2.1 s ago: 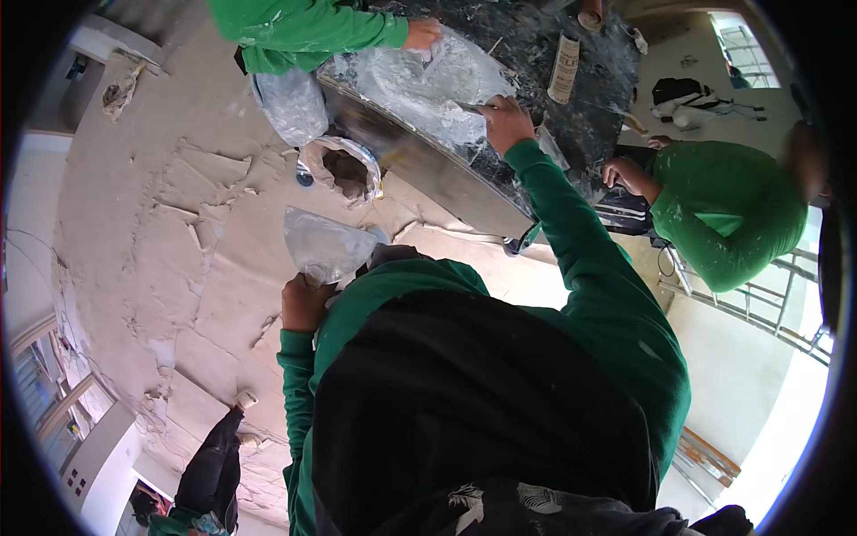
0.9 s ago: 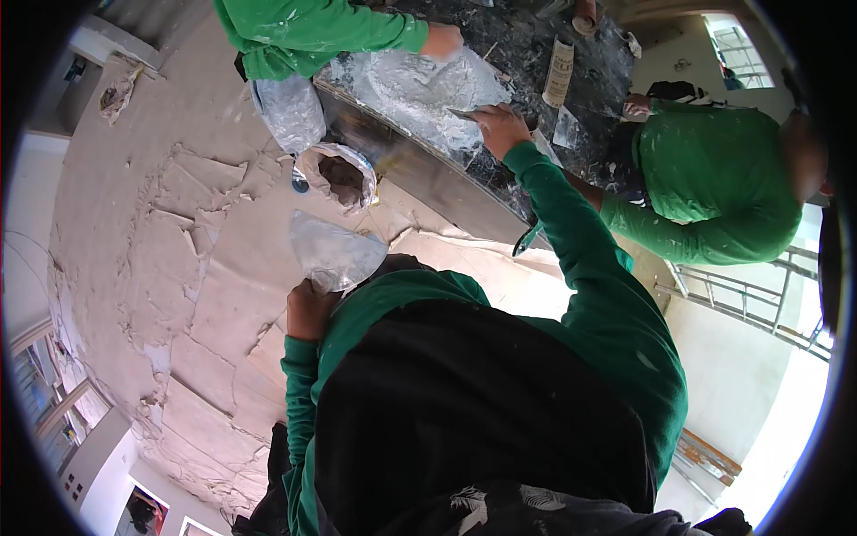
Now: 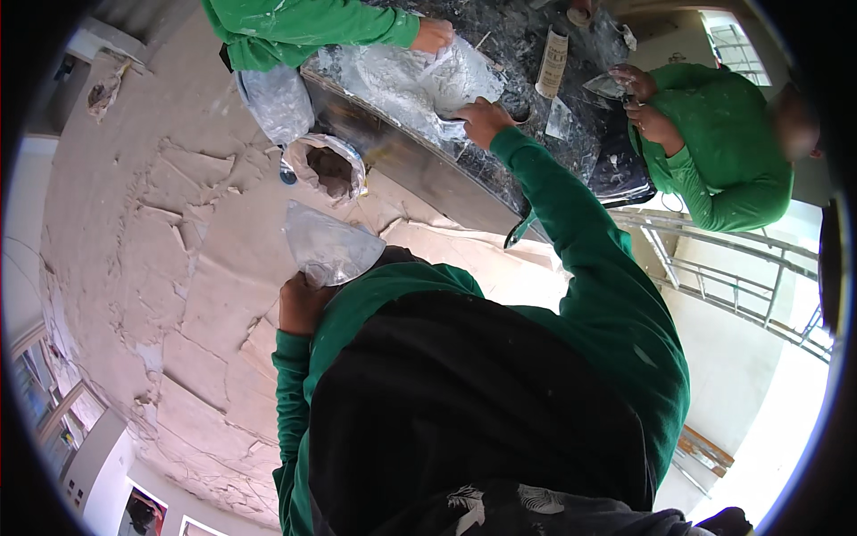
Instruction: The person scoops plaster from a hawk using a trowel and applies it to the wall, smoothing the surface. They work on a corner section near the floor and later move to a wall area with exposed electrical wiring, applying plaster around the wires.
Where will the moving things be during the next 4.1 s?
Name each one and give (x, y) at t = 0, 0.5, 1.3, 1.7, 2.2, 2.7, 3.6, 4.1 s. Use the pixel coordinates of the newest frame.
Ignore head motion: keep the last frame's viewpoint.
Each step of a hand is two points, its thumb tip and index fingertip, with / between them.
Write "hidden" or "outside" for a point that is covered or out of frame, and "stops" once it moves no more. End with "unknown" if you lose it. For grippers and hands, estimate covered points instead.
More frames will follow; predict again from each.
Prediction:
fan-shaped metal putty knife: (328, 249) (332, 250) (326, 243) (333, 245) (337, 243) (340, 217) (211, 203) (164, 271)
rectangular steel scraper with wooden grip: (455, 118) (442, 96) (477, 117) (470, 104) (459, 112) (464, 124) (341, 115) (179, 250)
left hand: (332, 281)/(314, 282) (337, 284)/(316, 283) (332, 279)/(313, 276) (337, 280)/(318, 275) (338, 276)/(318, 274) (347, 255)/(330, 253) (237, 239)/(222, 235) (161, 304)/(148, 284)
right hand: (469, 125)/(456, 118) (454, 109)/(441, 100) (487, 128)/(476, 116) (480, 117)/(470, 103) (476, 124)/(463, 114) (469, 122)/(465, 118) (370, 111)/(354, 93) (192, 237)/(185, 233)

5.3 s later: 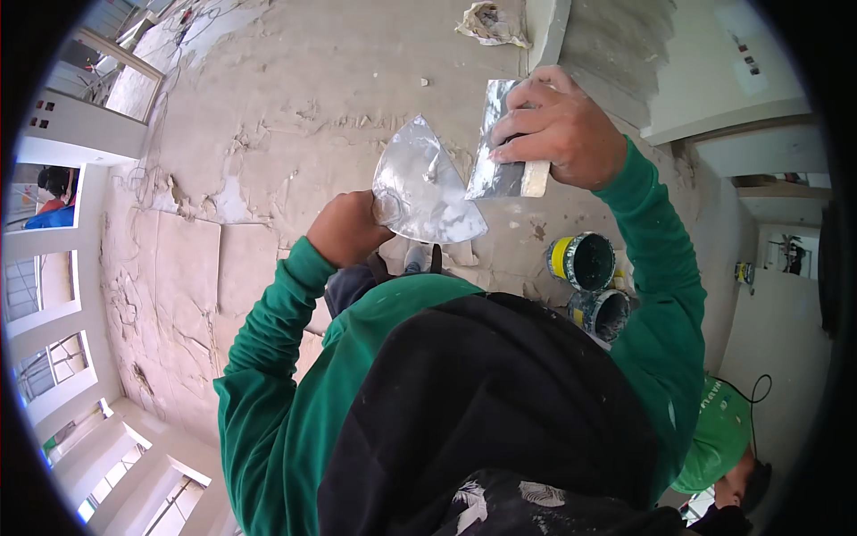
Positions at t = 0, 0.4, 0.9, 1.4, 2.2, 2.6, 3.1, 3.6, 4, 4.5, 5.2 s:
fan-shaped metal putty knife: (416, 192) (413, 51) outside outside outside outside outside outside outside outside outside
rectangular steel scraper with wooden grip: (506, 142) outside outside outside outside outside outside outside outside outside outside
left hand: (397, 231)/(377, 219) (397, 73)/(391, 72) outside outside outside outside outside outside outside outside outside
right hand: (516, 164)/(490, 165) outside outside outside outside outside outside outside outside outside outside

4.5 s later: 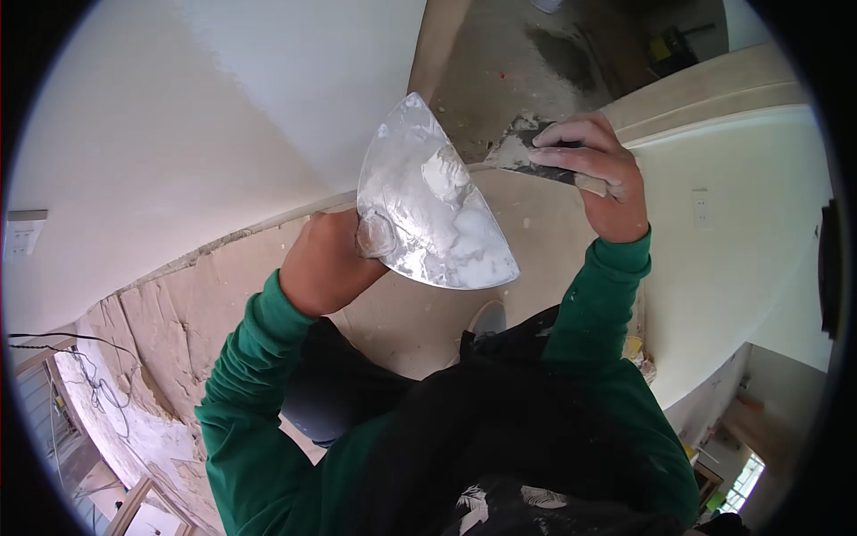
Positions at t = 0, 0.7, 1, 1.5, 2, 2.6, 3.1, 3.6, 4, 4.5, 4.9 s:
fan-shaped metal putty knife: (422, 205) (405, 219) (343, 242) (337, 279) (301, 299) (268, 276) (266, 276) (272, 271) (270, 276) (269, 279) (283, 268)
rectangular steel scraper with wooden grip: (536, 151) (518, 164) (521, 132) (384, 212) (353, 211) (352, 203) (354, 194) (353, 202) (361, 198) (367, 185) (366, 208)
left hand: (398, 253)/(388, 221) (371, 255)/(357, 235) (314, 268)/(304, 250) (312, 265)/(311, 261) (271, 289)/(271, 283) (258, 302)/(249, 292) (260, 304)/(249, 295) (265, 300)/(254, 290) (261, 303)/(253, 293) (263, 307)/(252, 296) (274, 296)/(261, 285)
right hand: (569, 179)/(532, 157) (557, 203)/(515, 196) (520, 151)/(505, 138) (397, 210)/(391, 211) (361, 210)/(354, 217) (359, 203)/(352, 209) (354, 187)/(350, 199) (361, 201)/(359, 209) (363, 197)/(362, 204) (349, 187)/(353, 191) (374, 203)/(372, 205)

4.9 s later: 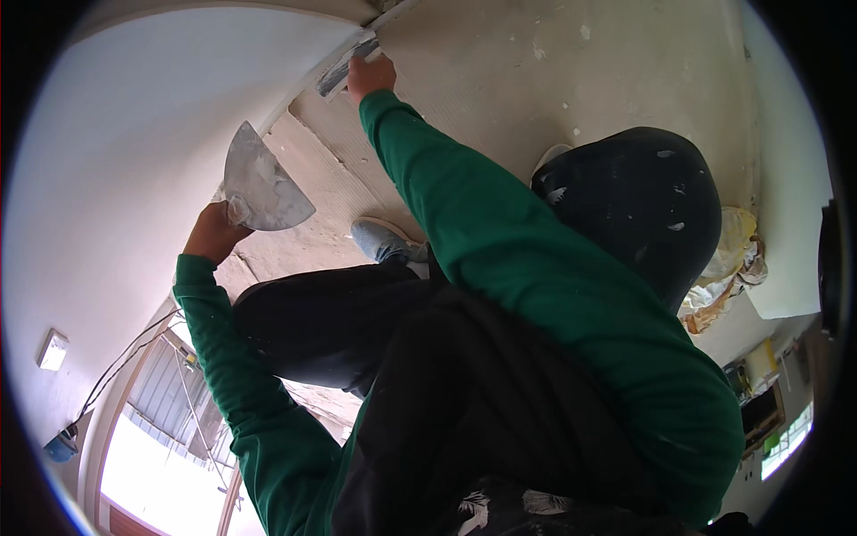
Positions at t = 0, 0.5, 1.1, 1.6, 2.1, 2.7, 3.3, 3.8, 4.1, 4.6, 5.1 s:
fan-shaped metal putty knife: (258, 188) (261, 187) (261, 185) (258, 166) (256, 167) (264, 173) (269, 171) (270, 169) (272, 165) (269, 168) (265, 181)
rectangular steel scraper with wooden grip: (347, 68) (347, 58) (346, 56) (298, 126) (372, 71) (394, 50) (396, 45) (403, 38) (315, 106) (313, 120) (404, 65)
right hand: (351, 59)/(355, 60) (348, 56)/(355, 53) (346, 50)/(348, 49) (311, 138)/(298, 115) (376, 66)/(380, 66) (378, 36)/(387, 31) (374, 35)/(385, 30) (405, 21)/(404, 21) (335, 99)/(314, 86) (331, 108)/(308, 116) (403, 52)/(404, 48)

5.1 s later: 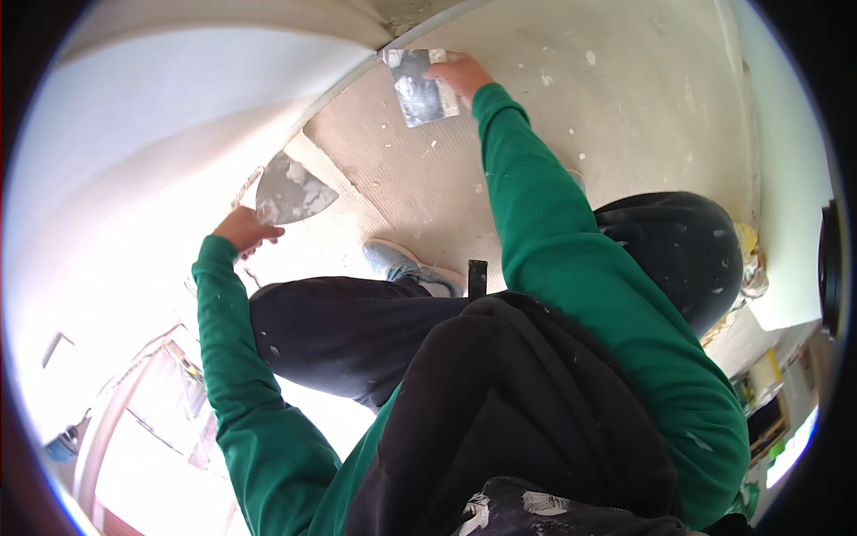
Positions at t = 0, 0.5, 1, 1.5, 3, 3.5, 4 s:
fan-shaped metal putty knife: (288, 192) (279, 193) (278, 194) (275, 202) (275, 205) (282, 197) (282, 199)
rectangular steel scraper with wooden grip: (422, 87) (376, 89) (364, 85) (366, 68) (362, 74) (373, 77) (370, 76)
right hand: (422, 75)/(422, 71) (379, 87)/(394, 77) (365, 83)/(379, 80) (348, 78)/(363, 77) (359, 73)/(371, 82) (374, 81)/(385, 85) (369, 74)/(382, 81)

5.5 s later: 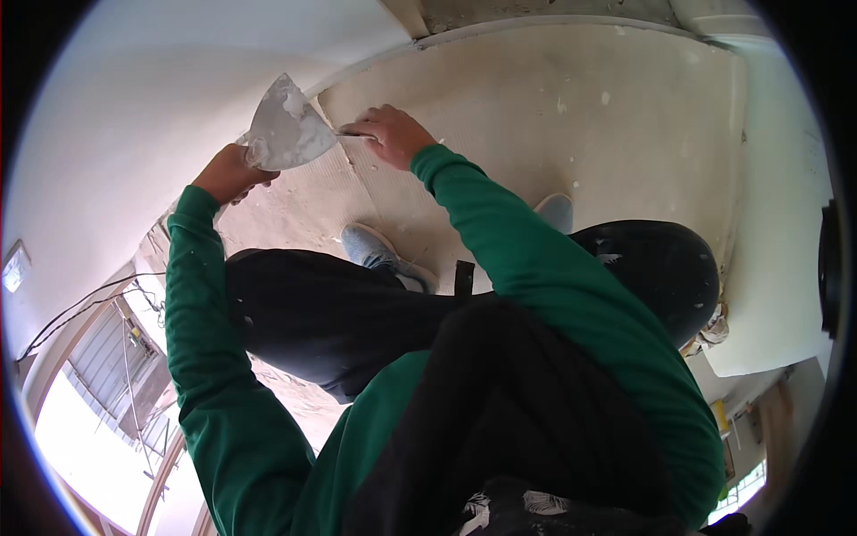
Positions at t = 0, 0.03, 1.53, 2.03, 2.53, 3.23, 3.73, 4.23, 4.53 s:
fan-shaped metal putty knife: (284, 131) (285, 128) (272, 150) (271, 150) (271, 154) (268, 152) (273, 145) (270, 152) (270, 152)
rectangular steel scraper with wooden grip: (355, 133) (359, 130) (442, 80) (445, 72) (436, 65) (428, 60) stops
left hand: (274, 175)/(261, 182) (273, 173)/(261, 179) (266, 188)/(253, 197) (253, 191)/(240, 200) stops
right hand: (362, 133)/(343, 113) (367, 134)/(351, 113) (446, 73)/(436, 66) (445, 55)/(453, 55) (428, 45)/(446, 47) (414, 46)/(429, 46) (414, 44)/(428, 44) (419, 49)/(435, 52) (415, 43)/(430, 45)

